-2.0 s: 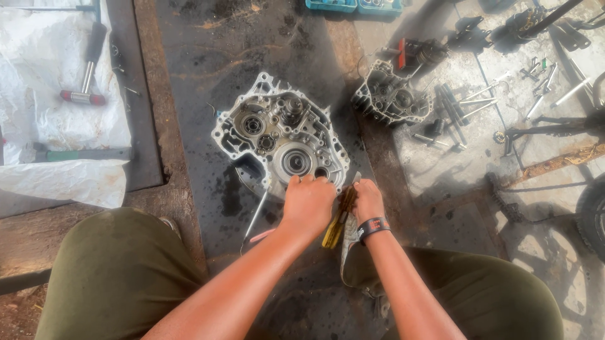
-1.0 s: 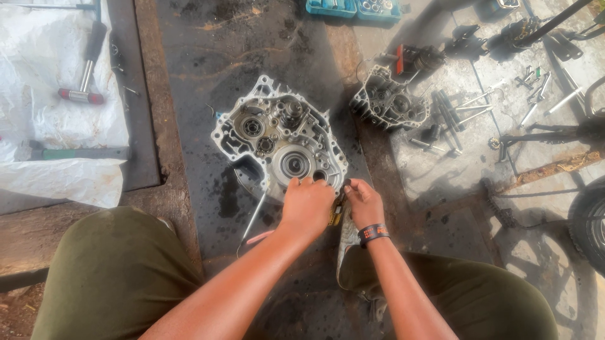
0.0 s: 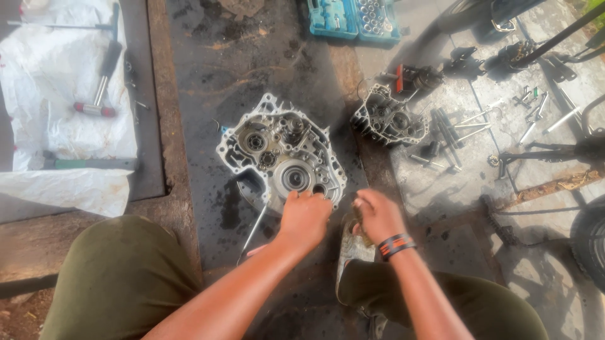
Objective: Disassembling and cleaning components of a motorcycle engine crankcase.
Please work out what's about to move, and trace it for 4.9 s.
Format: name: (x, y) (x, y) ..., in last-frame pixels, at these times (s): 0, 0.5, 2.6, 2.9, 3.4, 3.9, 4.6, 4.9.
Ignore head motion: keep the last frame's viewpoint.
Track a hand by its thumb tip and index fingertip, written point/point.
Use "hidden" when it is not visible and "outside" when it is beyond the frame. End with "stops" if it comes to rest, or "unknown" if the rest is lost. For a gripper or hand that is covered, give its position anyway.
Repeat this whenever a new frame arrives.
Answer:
yellow utility knife: (363, 225) (407, 159) (331, 249) (327, 244) (320, 245) (324, 246) (344, 236) (335, 229)
left hand: (320, 216)/(321, 216) (347, 187)/(357, 192) (279, 313)/(270, 308) (291, 317)/(278, 306) (291, 315)/(282, 306) (287, 287)/(276, 283) (292, 288)/(279, 286) (298, 278)/(287, 278)
right hand: (359, 199)/(359, 192) (411, 133)/(413, 127) (341, 207)/(339, 211) (339, 211)/(339, 214) (333, 205)/(330, 210) (334, 207)/(332, 211) (347, 198)/(343, 202) (343, 195)/(340, 196)

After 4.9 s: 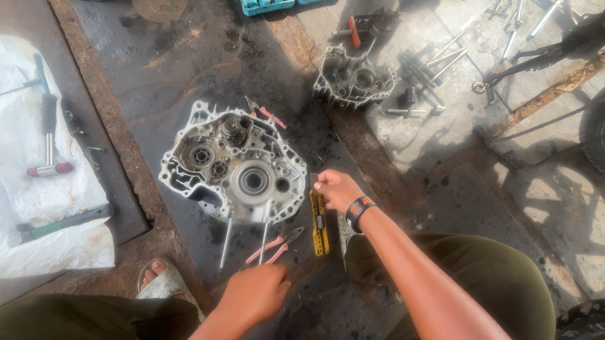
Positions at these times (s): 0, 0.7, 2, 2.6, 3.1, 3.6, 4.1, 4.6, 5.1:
yellow utility knife: (319, 219) (407, 70) (390, 80) (322, 213) (343, 181) (333, 169) (349, 188) (366, 194) (373, 203)
left hand: (285, 283)/(276, 284) (310, 183)/(321, 193) (301, 243)/(289, 244) (273, 288)/(262, 289) (254, 281)/(256, 273) (263, 279)/(264, 267) (266, 276)/(263, 269) stops
right hand: (317, 183)/(316, 185) (416, 70)/(412, 71) (401, 83)/(393, 81) (321, 209)/(327, 210) (300, 206)/(302, 204) (295, 206)/(296, 207) (298, 207)/(302, 205) (300, 205)/(305, 201) (301, 209)/(307, 206)

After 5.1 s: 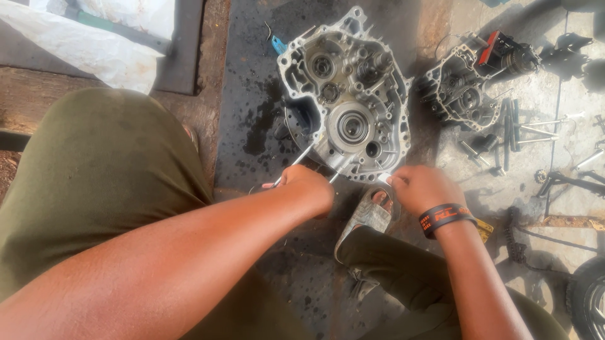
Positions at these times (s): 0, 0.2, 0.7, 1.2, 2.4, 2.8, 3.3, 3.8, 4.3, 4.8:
yellow utility knife: (477, 226) (432, 206) (406, 228) (399, 222) (394, 224) (391, 223) (381, 235) (454, 229) (436, 219) (364, 211)
right hand: (395, 178)/(396, 178) (393, 181)/(396, 183) (391, 183)/(385, 189) (392, 179)/(386, 185) (387, 179)/(382, 184) (392, 178)/(386, 183) (378, 186)/(373, 188) (442, 173)/(433, 177) (406, 192)/(408, 186) (374, 195)/(373, 203)

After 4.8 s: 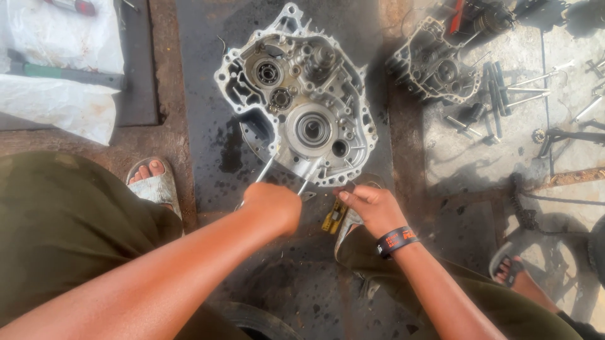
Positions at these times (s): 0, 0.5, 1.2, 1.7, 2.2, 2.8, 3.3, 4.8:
yellow utility knife: (337, 212) (328, 234) (351, 216) (346, 244) (389, 186) (372, 181) (374, 184) (390, 217)
left hand: (279, 227)/(279, 216) (282, 226)/(280, 217) (285, 207)/(286, 201) (286, 212)/(285, 204) (290, 212)/(289, 206) (286, 213)/(284, 206) (285, 212)/(283, 207) (280, 212)/(281, 202)
right hand: (343, 195)/(344, 202) (340, 197)/(343, 209) (345, 197)/(343, 197) (333, 211)/(337, 212) (376, 181)/(373, 182) (370, 181)/(374, 187) (370, 182)/(376, 186) (372, 179)/(370, 187)

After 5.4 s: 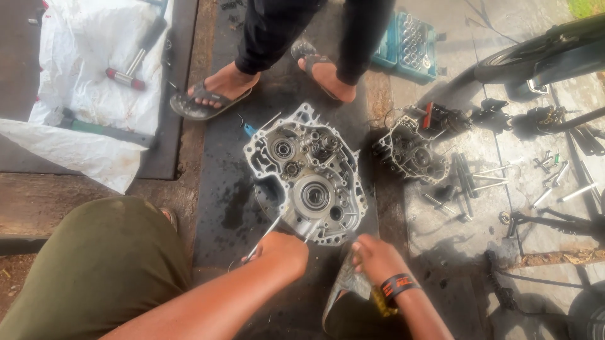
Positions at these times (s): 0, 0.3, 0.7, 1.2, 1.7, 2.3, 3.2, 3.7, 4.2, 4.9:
yellow utility knife: (374, 288) (388, 267) (379, 255) (362, 260) (409, 239) (428, 207) (430, 211) (427, 230) (367, 241) (360, 263)
left hand: (278, 271)/(280, 262) (281, 272)/(284, 262) (285, 276)/(284, 262) (285, 276)/(283, 264) (285, 281)/(283, 265) (283, 279)/(282, 265) stops
right hand: (354, 245)/(354, 256) (372, 230)/(369, 235) (372, 217)/(367, 230) (367, 222)/(360, 230) (381, 218)/(379, 212) (380, 215)/(372, 212) (383, 214)/(373, 213) (379, 218)/(374, 211) (365, 234)/(365, 236) (361, 240)/(358, 241)

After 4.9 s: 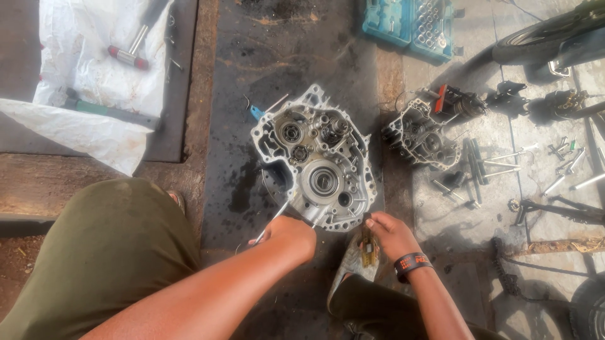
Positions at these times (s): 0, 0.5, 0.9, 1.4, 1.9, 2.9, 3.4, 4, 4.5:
yellow utility knife: (368, 244) (364, 249) (376, 262) (388, 279) (382, 280) (383, 281) (373, 278) (345, 246) (379, 226)
silver crankcase half with bearings and two long studs: (314, 159) (313, 157) (313, 157) (314, 161) (315, 160) (320, 158) (322, 155) (327, 161) (331, 159)
left hand: (289, 258)/(289, 248) (291, 258)/(288, 248) (293, 261)/(290, 248) (291, 258)/(288, 248) (291, 259)/(289, 249) (293, 257)/(292, 248) (294, 250)/(293, 244) (301, 252)/(297, 241) (294, 193)/(304, 190)
right hand: (369, 221)/(366, 222) (368, 225)/(368, 227) (370, 225)/(370, 232) (372, 233)/(373, 243) (364, 236)/(366, 243) (370, 234)/(373, 238) (360, 240)/(362, 244) (343, 241)/(348, 247) (359, 231)/(371, 229)

